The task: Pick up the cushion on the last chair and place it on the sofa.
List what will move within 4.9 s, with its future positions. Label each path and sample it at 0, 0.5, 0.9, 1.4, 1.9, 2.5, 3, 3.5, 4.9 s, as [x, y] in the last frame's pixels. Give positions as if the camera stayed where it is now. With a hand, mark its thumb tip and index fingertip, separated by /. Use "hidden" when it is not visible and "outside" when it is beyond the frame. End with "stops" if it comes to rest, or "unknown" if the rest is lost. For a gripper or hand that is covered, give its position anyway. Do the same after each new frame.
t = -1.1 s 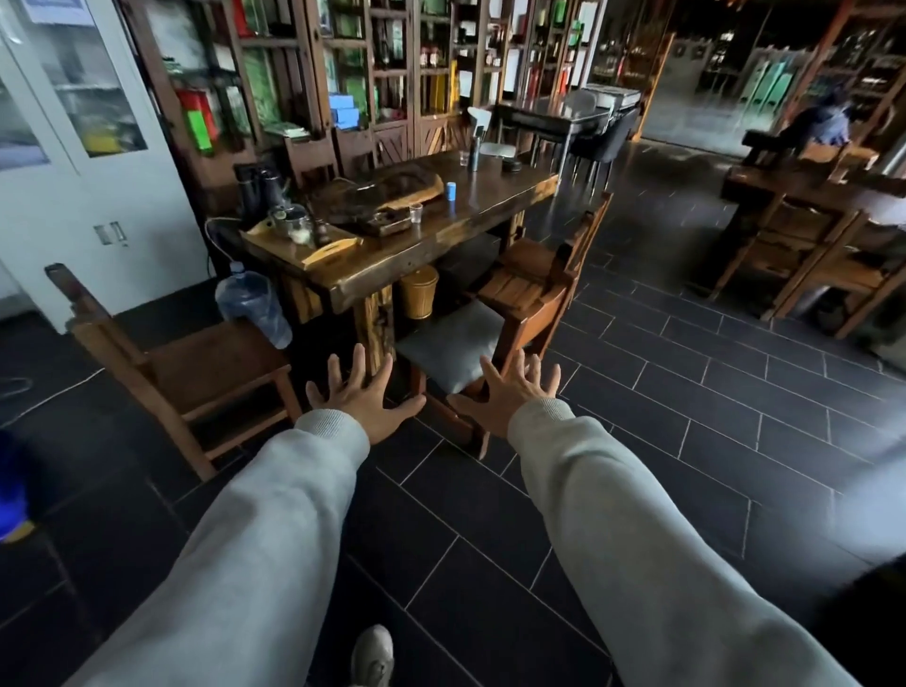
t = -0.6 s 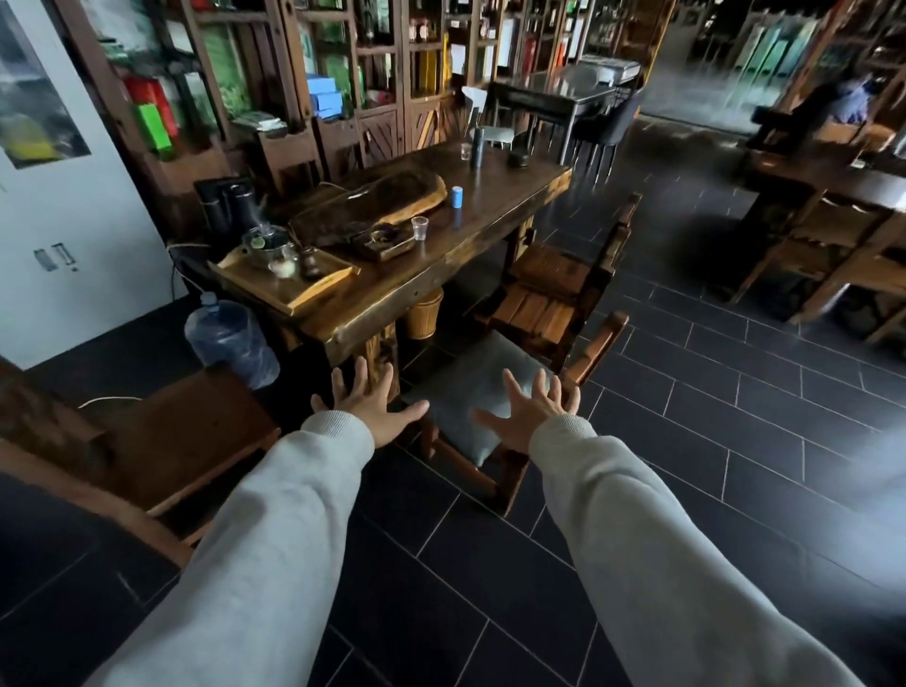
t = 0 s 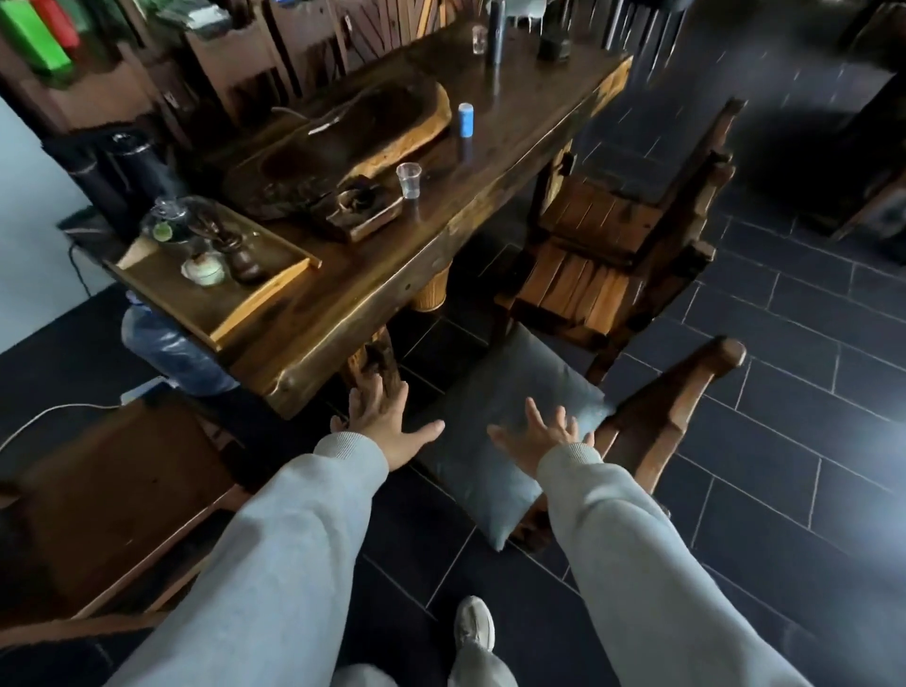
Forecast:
dark gray cushion: [503, 429] [503, 429] [503, 429] [501, 438] [440, 642] hidden hidden hidden hidden
left hand: [438, 424]/[402, 381] [523, 363]/[516, 342] [561, 369]/[563, 347] [558, 390]/[560, 372] [491, 565]/[484, 534] unknown
right hand: [490, 424]/[529, 396] [507, 469]/[545, 495] [476, 477]/[493, 540] [465, 492]/[476, 565] outside unknown

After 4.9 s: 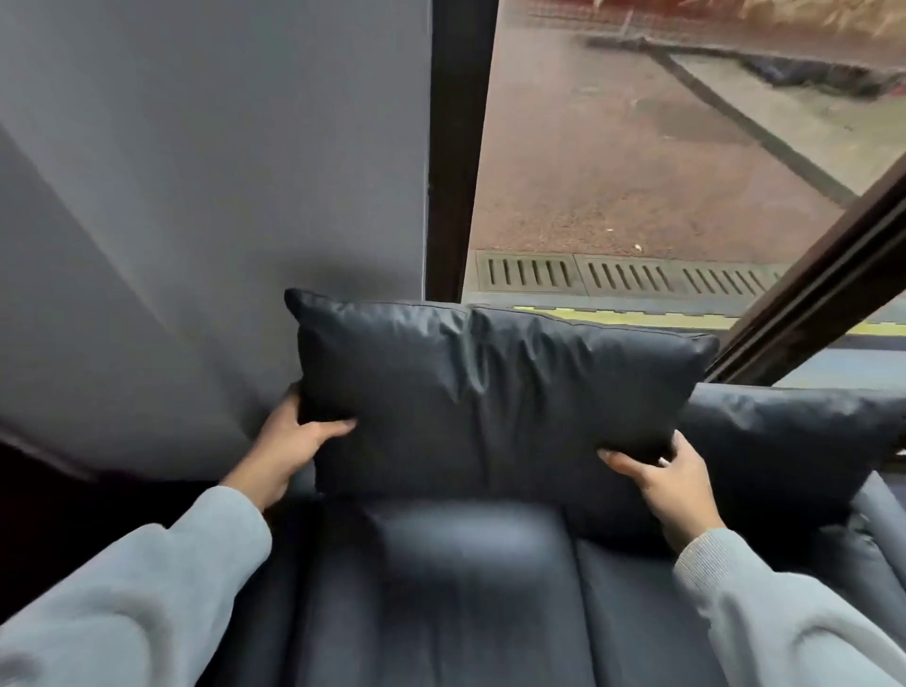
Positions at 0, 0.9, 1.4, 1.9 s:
dark gray cushion: [493, 418] [462, 452] [472, 449] [471, 448]
left hand: [356, 422]/[330, 382] [364, 474]/[343, 452] [371, 466]/[341, 449] [374, 464]/[335, 449]
right hand: [600, 456]/[625, 426] [541, 476]/[561, 465] [553, 466]/[574, 464] [558, 466]/[580, 461]

